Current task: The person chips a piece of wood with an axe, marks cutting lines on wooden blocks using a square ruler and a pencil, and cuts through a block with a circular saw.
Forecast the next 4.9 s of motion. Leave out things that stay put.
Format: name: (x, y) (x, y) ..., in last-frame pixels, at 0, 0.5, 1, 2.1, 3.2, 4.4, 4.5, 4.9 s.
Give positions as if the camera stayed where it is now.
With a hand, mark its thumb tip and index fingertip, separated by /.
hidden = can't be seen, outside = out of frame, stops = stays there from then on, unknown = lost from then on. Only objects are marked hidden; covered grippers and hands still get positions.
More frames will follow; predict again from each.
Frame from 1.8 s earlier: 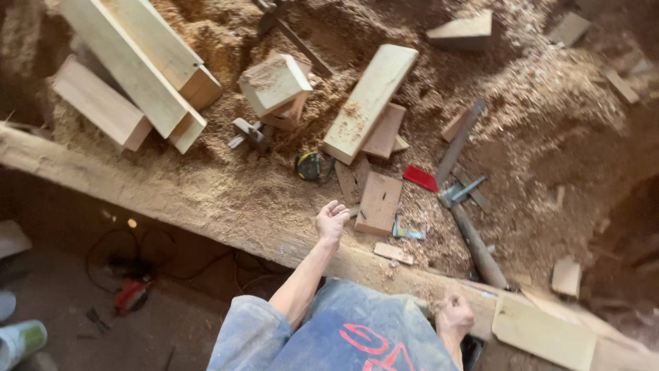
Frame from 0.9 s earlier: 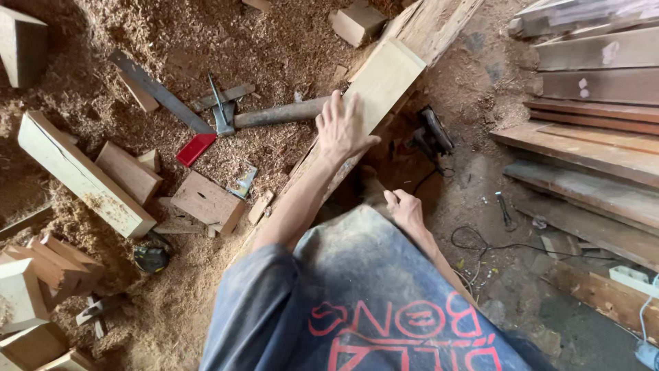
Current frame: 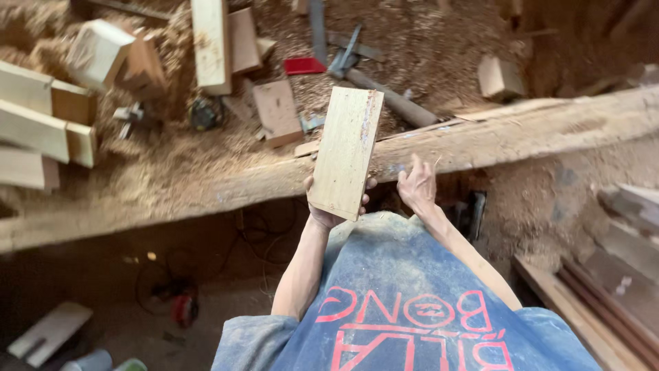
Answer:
pale rectangular wooden block: (346, 153) (312, 163) (321, 155) (309, 159) (309, 174) (312, 199) (311, 199) (314, 205)
dark pencil: (350, 46) (350, 46) (350, 46) (350, 46) (350, 46) (350, 46) (350, 46) (342, 62)
left hand: (307, 176)/(364, 166) (278, 185)/(329, 171) (312, 188)/(328, 170) (299, 172)/(300, 168) (319, 188)/(318, 184) (323, 212)/(338, 175) (322, 214)/(339, 177) (328, 225)/(339, 184)
right hand: (401, 173)/(411, 156) (370, 168)/(371, 175) (343, 177)/(344, 161) (353, 173)/(353, 158) (354, 187)/(357, 174) (351, 135)/(358, 132) (352, 105)/(366, 96) (347, 78)/(351, 74)

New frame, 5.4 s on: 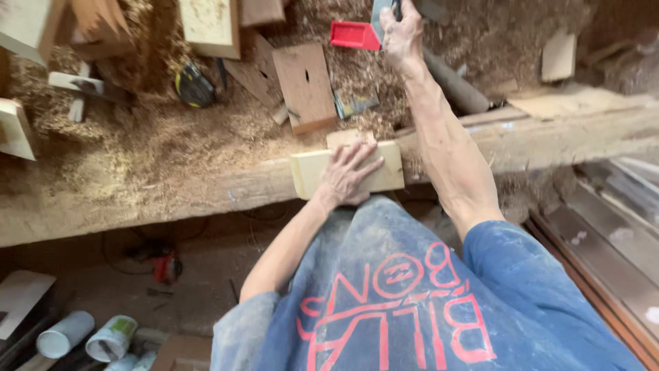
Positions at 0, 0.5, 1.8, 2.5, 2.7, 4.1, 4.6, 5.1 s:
pale rectangular wooden block: (347, 170) (349, 153) (368, 154) (373, 149) (372, 147) (373, 149) (425, 135) (425, 135)
steel square ruler with red handle: (373, 23) (549, 124) (427, 124) (431, 119) (427, 114) (430, 114) (436, 128) (415, 162)
dark pencil: (397, 8) (562, 158) (465, 168) (461, 166) (489, 163) (493, 174) (511, 196) (542, 186)
left hand: (362, 196)/(383, 161) (423, 229)/(421, 222) (386, 194)/(406, 160) (385, 194)/(406, 165) (385, 194)/(404, 163) (384, 195)/(403, 166) (387, 188)/(403, 169) (347, 159)/(348, 165)
right hand: (386, 14)/(391, 17) (497, 153)/(498, 161) (412, 174)/(416, 177) (423, 175)/(422, 179) (449, 178)/(442, 175) (441, 171)/(441, 165) (473, 183)/(464, 186) (471, 160)/(470, 165)

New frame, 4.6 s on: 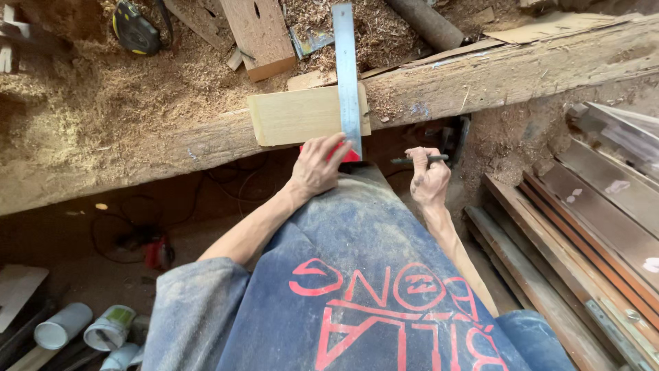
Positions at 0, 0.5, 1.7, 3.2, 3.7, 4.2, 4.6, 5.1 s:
steel square ruler with red handle: (348, 91) (325, 122) (328, 136) (328, 121) (330, 120) (327, 118) (324, 117) (320, 115)
dark pencil: (420, 159) (435, 126) (440, 111) (460, 122) (466, 125) (420, 113) (377, 98) (369, 95)
left hand: (334, 162)/(346, 140) (283, 136)/(287, 142) (293, 140)/(286, 140) (296, 118)/(247, 96) (296, 118)/(248, 95) (295, 115)/(247, 93) (294, 113)/(246, 90) (289, 111)/(241, 87)
right hand: (418, 147)/(412, 152) (416, 123)/(417, 129) (417, 109)/(419, 106) (480, 105)/(450, 111) (445, 112)/(451, 109) (389, 114)/(390, 106) (349, 104)/(350, 96) (341, 100)/(342, 95)

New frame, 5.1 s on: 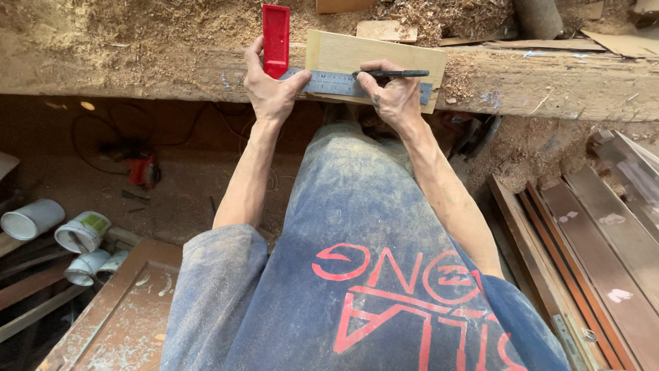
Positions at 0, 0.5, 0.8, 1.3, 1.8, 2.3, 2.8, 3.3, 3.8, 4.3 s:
steel square ruler with red handle: (337, 85) (337, 85) (337, 84) (338, 101) (369, 50) (373, 40) (372, 41) (372, 36) stops
dark pencil: (391, 73) (392, 73) (393, 72) (498, 59) (438, 76) (440, 77) (437, 77) (442, 72) (438, 72) (368, 49)
left hand: (306, 73)/(263, 36) (307, 74)/(263, 38) (309, 72)/(264, 34) (292, 121)/(280, 107) (350, 104)/(363, 110) (370, 91)/(369, 95) (368, 91)/(366, 97) (369, 89)/(367, 97) (369, 88)/(362, 95) (370, 86)/(361, 98)
right hand: (361, 72)/(364, 68) (362, 73)/(364, 69) (362, 71)/(365, 68) (463, 67)/(442, 80) (409, 100)/(428, 106) (409, 96)/(430, 106) (408, 98)/(429, 105) (412, 95)/(434, 105) (415, 90)/(431, 100) (354, 62)/(353, 59)

